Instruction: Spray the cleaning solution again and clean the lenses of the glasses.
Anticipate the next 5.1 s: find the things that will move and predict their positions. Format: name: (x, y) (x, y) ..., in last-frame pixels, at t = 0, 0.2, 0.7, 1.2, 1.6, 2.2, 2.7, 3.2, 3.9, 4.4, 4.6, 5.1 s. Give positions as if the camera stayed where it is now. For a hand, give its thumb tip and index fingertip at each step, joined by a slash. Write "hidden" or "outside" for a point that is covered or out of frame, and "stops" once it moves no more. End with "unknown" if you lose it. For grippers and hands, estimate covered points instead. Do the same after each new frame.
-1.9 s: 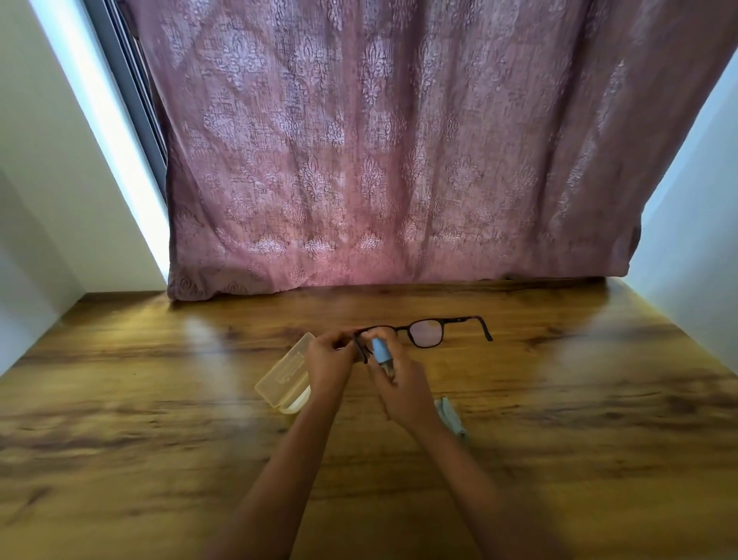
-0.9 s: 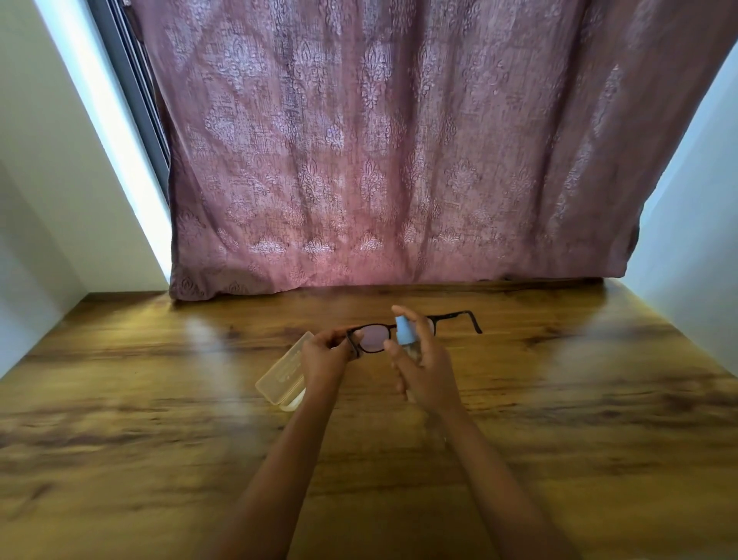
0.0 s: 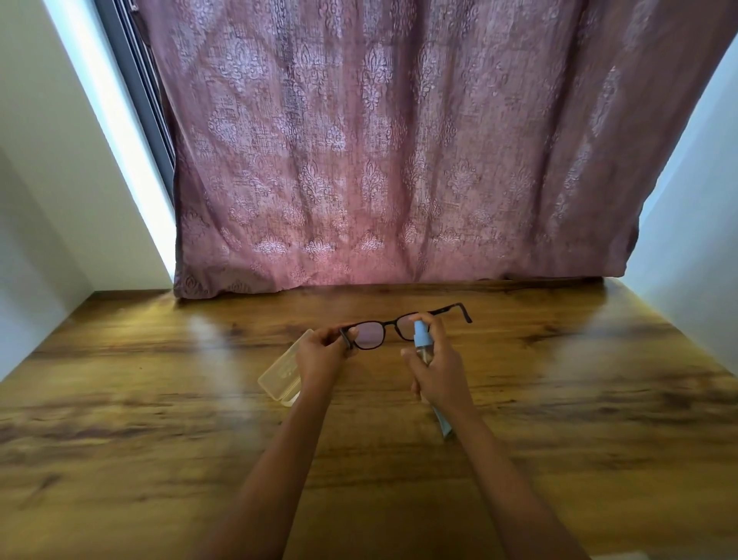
black-framed glasses: (390, 324) (391, 325) (389, 322) (393, 319) (391, 321) (388, 325) (387, 334) (389, 341) (404, 340) (398, 346) (405, 345) (403, 342)
small clear spray bottle with blue cap: (424, 350) (423, 347) (447, 353) (468, 351) (470, 354) (468, 357) stops
gray-green wiping cloth: (443, 421) (443, 421) (443, 421) (443, 421) (443, 421) (443, 421) (443, 421) (441, 409) (395, 355) (386, 362) (378, 361) (384, 347)
left hand: (354, 327)/(351, 328) (355, 328)/(353, 331) (355, 328)/(352, 335) (361, 329)/(357, 335) (359, 330)/(356, 336) (355, 332)/(351, 342) (356, 341)/(350, 350) (353, 352)/(349, 356) (367, 347)/(367, 350) (365, 349)/(364, 351) (366, 352)/(368, 349) (364, 347)/(365, 344)
right hand: (403, 346)/(409, 317) (402, 343)/(405, 315) (445, 353)/(439, 327) (461, 350)/(473, 331) (463, 356)/(477, 338) (464, 363)/(485, 349) (450, 394)/(457, 395) (432, 412)/(442, 395) (393, 354)/(393, 333) (390, 371)/(384, 355) (381, 358)/(378, 345) (381, 370)/(375, 345)

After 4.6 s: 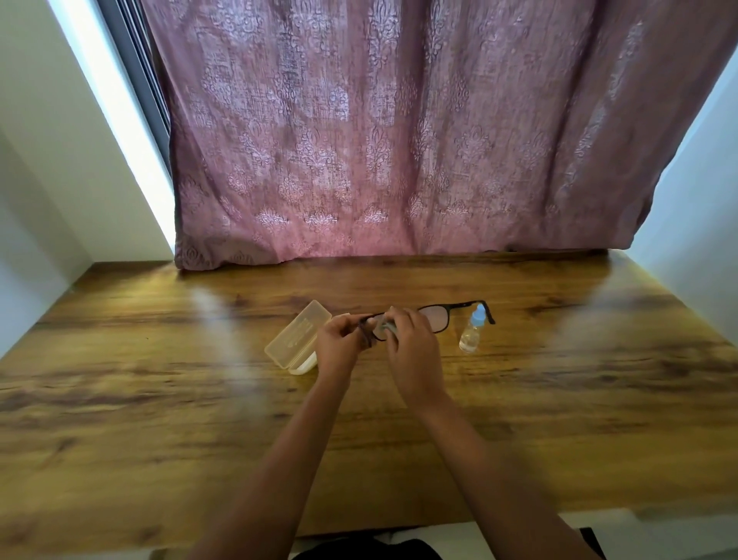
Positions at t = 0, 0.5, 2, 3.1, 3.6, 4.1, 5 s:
black-framed glasses: (412, 314) (410, 311) (406, 309) (400, 309) stops
gray-green wiping cloth: (387, 328) (393, 314) (388, 311) stops
left hand: (373, 321)/(375, 318) (371, 316)/(372, 313) (369, 314)/(370, 314) (355, 317)/(362, 316) (360, 314)/(362, 316) (356, 318)/(358, 314) (355, 313)/(355, 317)
right hand: (388, 326)/(385, 314) (389, 338)/(382, 314) (391, 354)/(383, 318) (380, 359)/(371, 322) (381, 365)/(371, 321) (378, 360)/(371, 315) (387, 359)/(376, 319)

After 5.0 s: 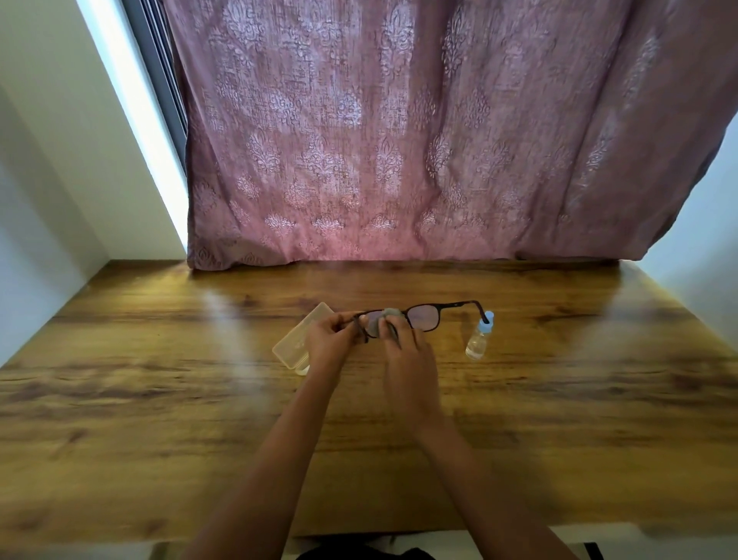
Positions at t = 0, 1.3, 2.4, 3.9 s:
gray-green wiping cloth: (391, 319) (383, 324) (392, 340) (417, 316)
right hand: (394, 363)/(384, 323) (386, 355)/(375, 325) (402, 350)/(390, 328) (419, 354)/(413, 321)

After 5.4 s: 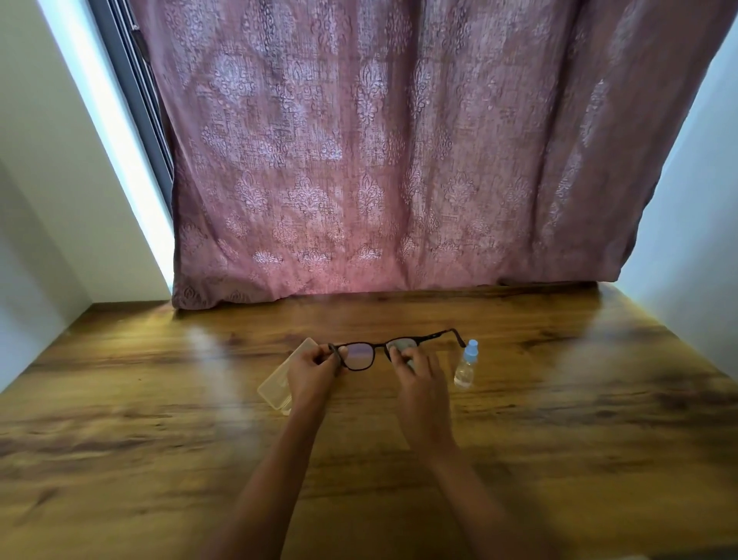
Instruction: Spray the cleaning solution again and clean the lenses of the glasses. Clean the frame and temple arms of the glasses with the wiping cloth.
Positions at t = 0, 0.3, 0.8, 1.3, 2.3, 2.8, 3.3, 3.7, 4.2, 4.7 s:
black-framed glasses: (381, 346) (381, 346) (382, 346) (380, 346) (378, 344) (379, 342) (381, 346) (384, 344) (370, 323) (367, 334)
gray-green wiping cloth: (404, 350) (410, 344) (406, 345) (403, 350) (406, 345) (404, 351) (407, 358) (410, 352) (416, 364) (382, 328)
left hand: (344, 347)/(345, 355) (347, 349)/(342, 363) (346, 348)/(342, 360) (343, 349)/(342, 360) (343, 347)/(341, 359) (344, 342)/(339, 355) (343, 346)/(345, 352) (347, 347)/(349, 350) (353, 334)/(356, 330) (361, 336)/(364, 325)
right hand: (406, 387)/(395, 352) (416, 377)/(406, 341) (411, 376)/(402, 342) (403, 380)/(391, 346) (411, 377)/(400, 340) (407, 381)/(393, 348) (412, 388)/(399, 353) (407, 375)/(396, 342) (433, 362)/(426, 346) (387, 325)/(382, 308)

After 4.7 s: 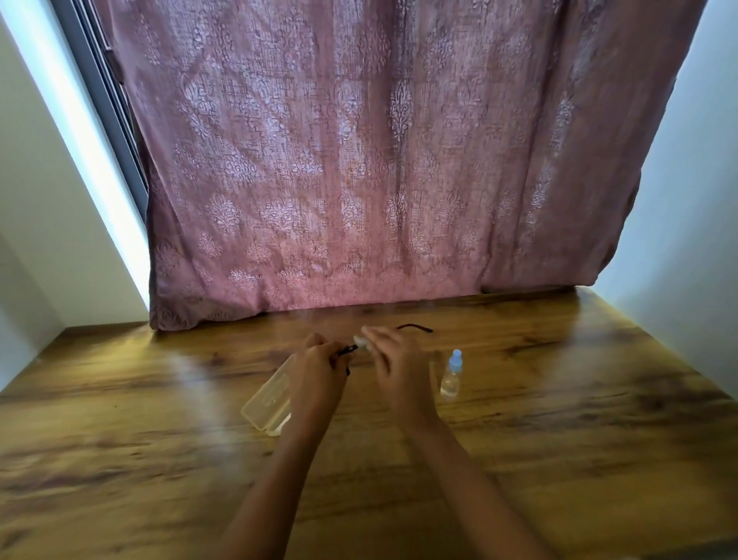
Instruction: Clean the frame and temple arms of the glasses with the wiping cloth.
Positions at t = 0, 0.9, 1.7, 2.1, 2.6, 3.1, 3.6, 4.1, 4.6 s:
black-framed glasses: (351, 349) (357, 352) (360, 352) (359, 351) (360, 349) (359, 346) (353, 340) (338, 350) (341, 373)
gray-green wiping cloth: (364, 343) (402, 350) (420, 347) (415, 347) (389, 348) (383, 345) (428, 344) (426, 378) (423, 375)
left hand: (344, 351)/(347, 340) (343, 359)/(350, 348) (348, 355)/(352, 353) (344, 355)/(349, 350) (350, 354)/(354, 347) (351, 351)/(353, 345) (338, 340)/(336, 334) (310, 326)/(313, 326) (307, 332)/(310, 340)
right hand: (370, 339)/(365, 322) (405, 354)/(395, 346) (421, 348)/(413, 342) (418, 349)/(409, 343) (394, 352)/(382, 341) (385, 352)/(377, 339) (425, 342)/(420, 334) (422, 354)/(419, 350) (419, 332)/(409, 364)

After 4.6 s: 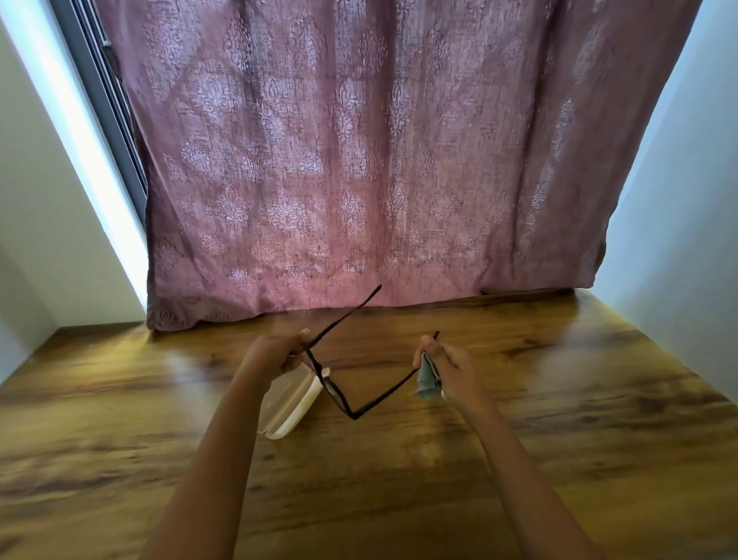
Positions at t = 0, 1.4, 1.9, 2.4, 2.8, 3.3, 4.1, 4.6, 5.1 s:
black-framed glasses: (344, 376) (359, 353) (368, 353) (371, 349) (370, 350) (372, 346) (362, 350) (364, 350) (367, 346)
gray-green wiping cloth: (428, 379) (372, 356) (400, 355) (416, 345) (410, 349) (422, 341) (372, 358) (380, 354) (437, 322)
left hand: (309, 334)/(311, 342) (356, 353)/(363, 354) (358, 354)/(364, 349) (360, 351)/(364, 348) (357, 350)/(363, 344) (359, 348)/(363, 343) (358, 354)/(367, 348) (357, 353)/(363, 349) (352, 349)/(353, 349)
right hand: (423, 335)/(413, 367) (379, 349)/(366, 332) (398, 355)/(389, 339) (413, 347)/(403, 333) (415, 344)/(402, 331) (429, 340)/(411, 332) (378, 357)/(367, 337) (383, 358)/(375, 339) (435, 329)/(427, 311)

